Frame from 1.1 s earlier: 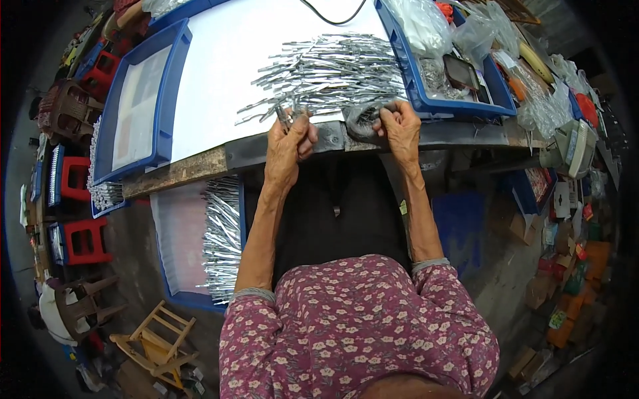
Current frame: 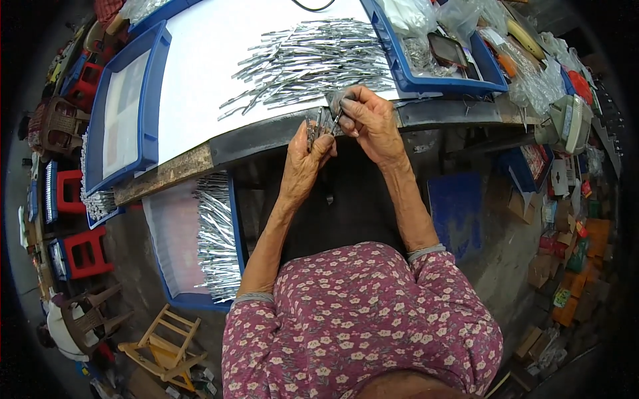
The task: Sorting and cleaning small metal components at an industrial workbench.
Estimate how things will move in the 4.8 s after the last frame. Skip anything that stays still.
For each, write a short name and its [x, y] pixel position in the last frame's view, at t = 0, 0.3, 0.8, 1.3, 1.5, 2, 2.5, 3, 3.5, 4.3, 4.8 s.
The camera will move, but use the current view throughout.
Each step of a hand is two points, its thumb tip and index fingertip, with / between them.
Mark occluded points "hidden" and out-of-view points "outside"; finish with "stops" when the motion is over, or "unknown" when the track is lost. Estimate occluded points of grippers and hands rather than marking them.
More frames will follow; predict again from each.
bunch of thin silver metal rods: [319, 127] [323, 128] [331, 138] [324, 134] [323, 135] [269, 108] [268, 103] [267, 98] [314, 124] [321, 135] [324, 138]
left hand: [330, 134]/[328, 140] [334, 137]/[328, 140] [341, 145]/[334, 147] [335, 143]/[330, 143] [334, 143]/[329, 143] [281, 106]/[275, 111] [260, 103]/[263, 99] [262, 103]/[265, 90] [328, 126]/[331, 128] [332, 135]/[340, 144] [335, 141]/[343, 150]
right hand: [348, 101]/[343, 102] [347, 106]/[345, 107] [357, 122]/[355, 122] [347, 119]/[345, 122] [343, 122]/[341, 125] [364, 94]/[366, 90] [359, 94]/[362, 93] [368, 86]/[364, 89] [358, 104]/[355, 94] [354, 103]/[344, 104] [349, 110]/[342, 115]

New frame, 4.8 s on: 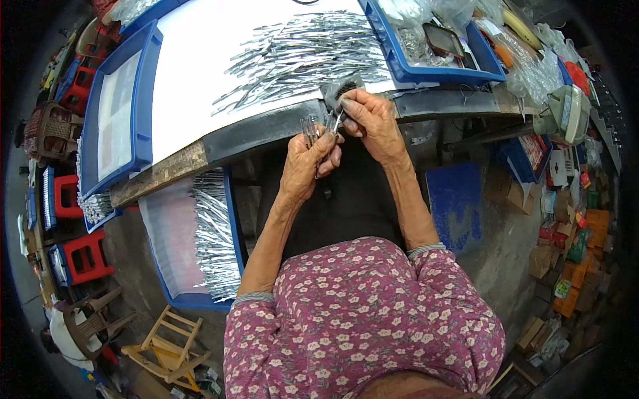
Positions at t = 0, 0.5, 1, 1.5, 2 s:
left hand: [331, 133]/[340, 142] [336, 137]/[338, 147] [324, 132]/[325, 136] [323, 131]/[325, 139] [326, 131]/[333, 144]
right hand: [345, 101]/[338, 107] [353, 112]/[349, 117] [350, 87]/[354, 86] [361, 79]/[364, 79] [347, 97]/[340, 96]

